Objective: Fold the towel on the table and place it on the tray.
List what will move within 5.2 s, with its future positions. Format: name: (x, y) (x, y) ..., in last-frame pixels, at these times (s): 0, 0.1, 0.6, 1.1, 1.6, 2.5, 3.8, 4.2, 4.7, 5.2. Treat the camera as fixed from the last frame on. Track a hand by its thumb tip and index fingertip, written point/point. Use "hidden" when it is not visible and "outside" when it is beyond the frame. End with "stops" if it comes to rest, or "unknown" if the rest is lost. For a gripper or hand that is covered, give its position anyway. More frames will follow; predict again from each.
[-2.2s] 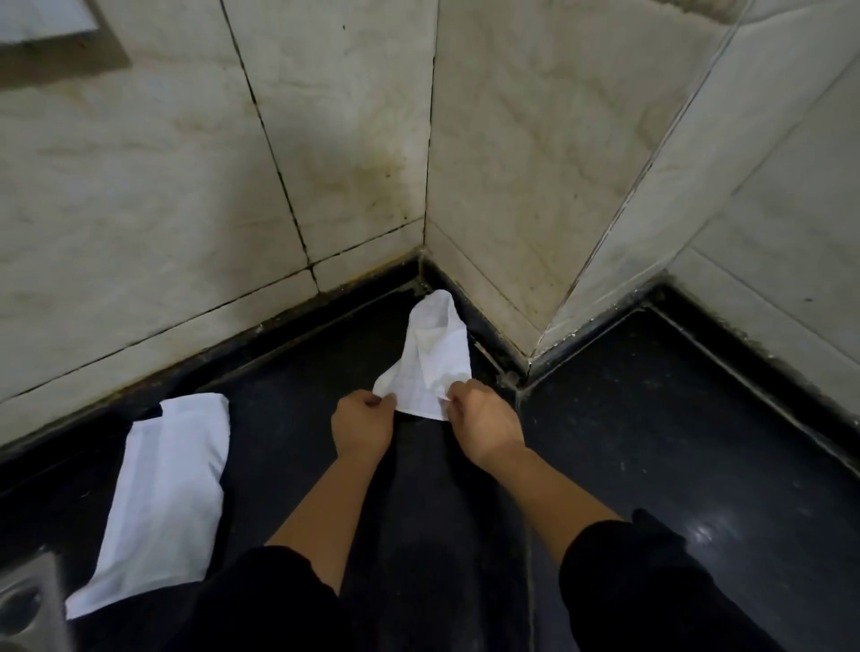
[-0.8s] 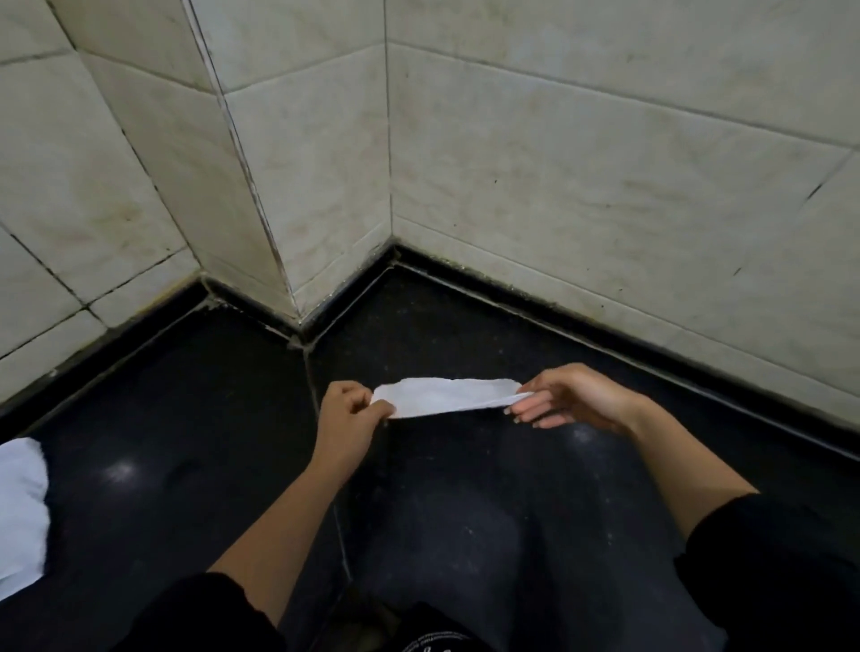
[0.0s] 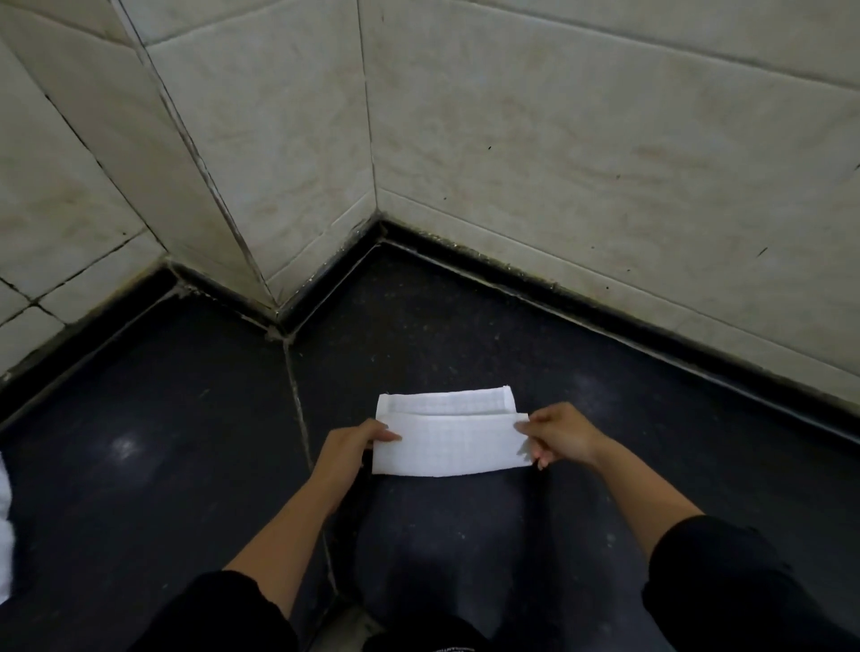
small white towel: (450, 434) (451, 428) (450, 421) (447, 424) (446, 424) (404, 413) (403, 418) (479, 433) outside outside
left hand: (392, 427)/(402, 439) (392, 427)/(400, 427) (392, 435)/(394, 410) (393, 452)/(385, 433) (385, 443)/(384, 432) (381, 447)/(376, 435) (378, 426)/(383, 435) (461, 436)/(472, 431) (724, 638)/(718, 591) outside
right hand: (518, 427)/(526, 443) (517, 414)/(528, 429) (510, 388)/(525, 404) (502, 434)/(530, 434) (508, 420)/(515, 432) (397, 432)/(398, 422) (412, 403)/(413, 399) (499, 420)/(497, 412) outside/(808, 643) outside

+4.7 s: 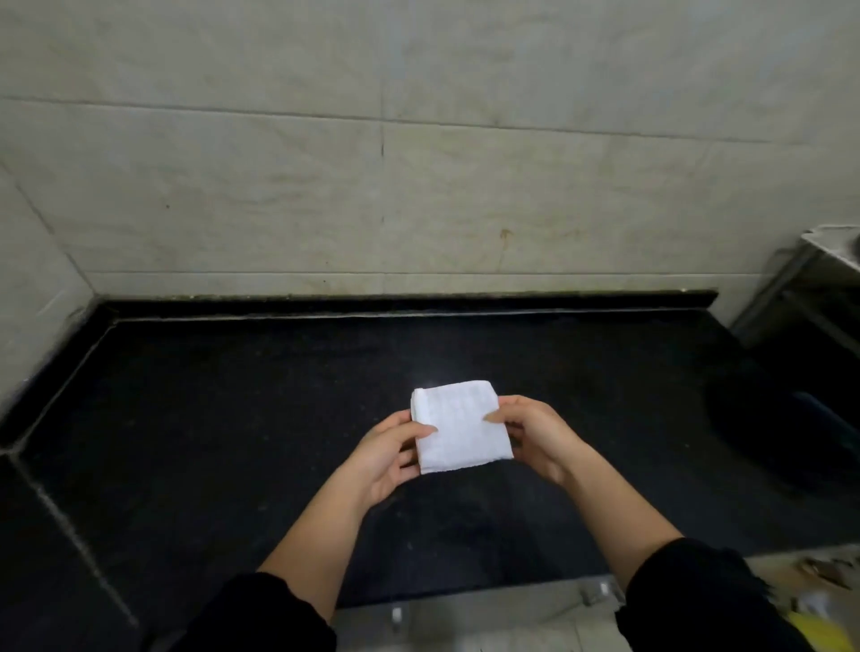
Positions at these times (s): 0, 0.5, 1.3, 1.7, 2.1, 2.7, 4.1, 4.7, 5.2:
small white towel: (460, 426) (779, 439) outside outside outside outside hidden hidden hidden
left hand: (425, 429)/(425, 411) (732, 433)/(719, 414) outside outside outside outside (564, 420)/(553, 418) outside outside
right hand: (477, 419)/(470, 407) (801, 449)/(794, 434) outside outside outside outside (623, 386)/(593, 361) (73, 616)/(46, 582) outside

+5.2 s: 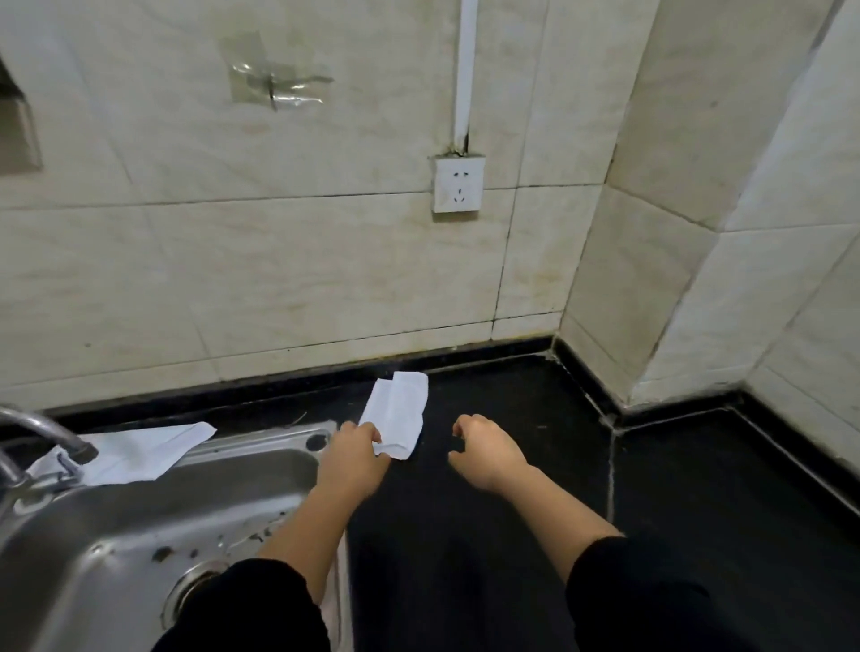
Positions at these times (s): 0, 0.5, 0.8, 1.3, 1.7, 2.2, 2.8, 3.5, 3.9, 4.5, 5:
small white towel: (396, 411) (396, 411) (390, 413) (472, 377) (494, 500) (491, 492) (487, 493) (483, 497) (484, 496) (452, 487) (455, 494)
left hand: (384, 450)/(379, 436) (352, 448)/(355, 429) (357, 439)/(362, 432) (407, 408)/(411, 387) (446, 536)/(448, 530) (443, 477)/(431, 486) (439, 455)/(435, 463) (444, 496)/(425, 481) (435, 490)/(422, 485) (428, 494)/(424, 484) (430, 478)/(425, 484)
right hand: (454, 454)/(458, 432) (392, 438)/(396, 421) (404, 409)/(406, 418) (501, 365)/(501, 366) (574, 530)/(572, 546) (550, 466)/(556, 481) (536, 445)/(537, 463) (530, 492)/(559, 508) (540, 476)/(546, 488) (448, 481)/(451, 477) (480, 471)/(476, 474)

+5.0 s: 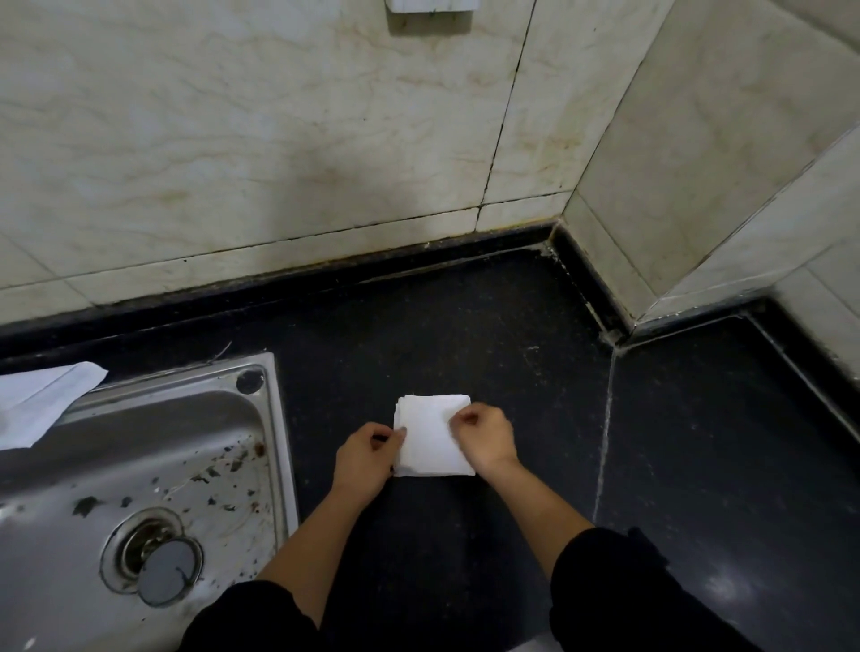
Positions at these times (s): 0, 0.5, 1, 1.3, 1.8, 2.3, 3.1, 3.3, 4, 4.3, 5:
small white towel: (431, 434) (432, 437) (505, 462) outside hidden hidden hidden hidden hidden hidden hidden
left hand: (402, 432)/(396, 435) (396, 462)/(394, 442) (479, 453)/(490, 450) (667, 625)/(679, 614) outside unknown
right hand: (464, 421)/(458, 421) (456, 433)/(456, 423) (525, 459)/(519, 431) outside unknown

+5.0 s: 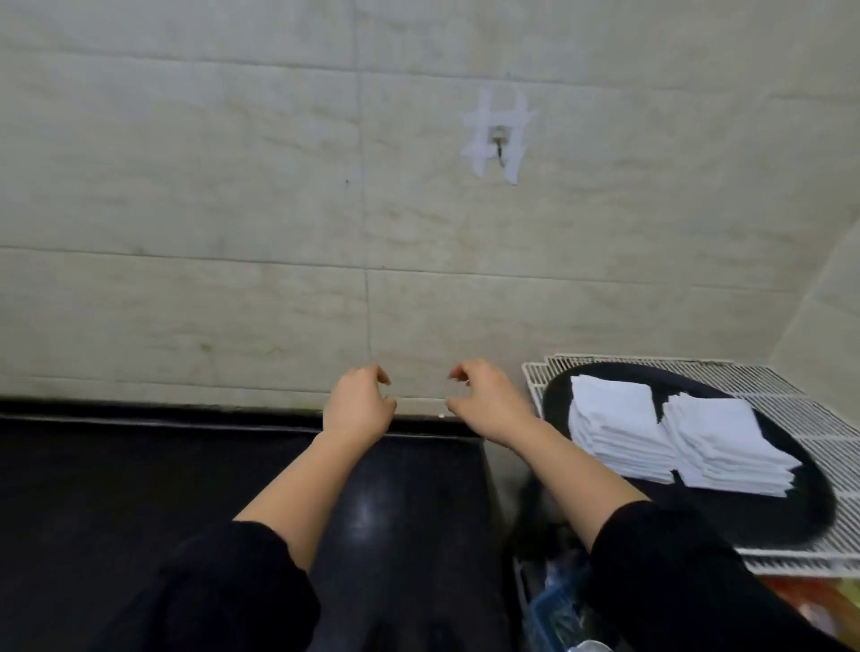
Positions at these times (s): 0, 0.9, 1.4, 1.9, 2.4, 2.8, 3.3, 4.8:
left hand: (376, 395)/(374, 379) outside unknown
right hand: (442, 399)/(443, 376) outside outside unknown

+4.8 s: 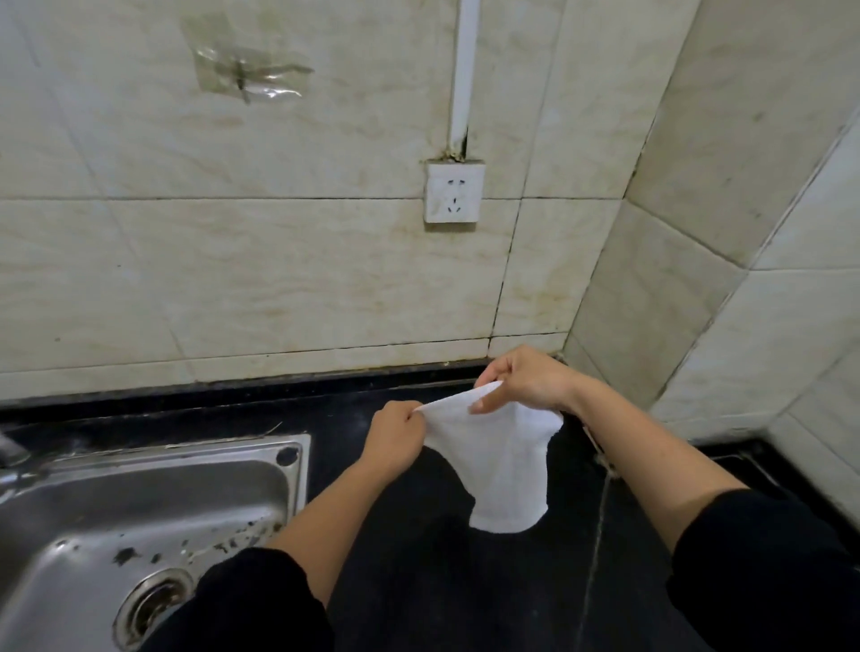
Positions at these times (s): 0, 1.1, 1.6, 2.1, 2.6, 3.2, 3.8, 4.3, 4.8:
small white towel: (500, 450) (466, 542) (466, 534) (464, 529) (462, 528) (449, 523) (430, 514) (425, 521) (428, 522)
left hand: (413, 414)/(418, 434) (399, 559)/(387, 571) (407, 500)/(406, 496) (403, 486)/(395, 489) (409, 536)/(397, 528) (395, 531)/(397, 526) (394, 534)/(397, 528) (385, 519)/(392, 524) (399, 539)/(393, 525)
right hand: (474, 408)/(478, 401) (533, 584)/(538, 585) (527, 514)/(531, 522) (523, 500)/(537, 512) (506, 545)/(536, 561) (489, 506)/(490, 507) (412, 520)/(415, 518) (427, 510)/(420, 510) (443, 514)/(448, 523)

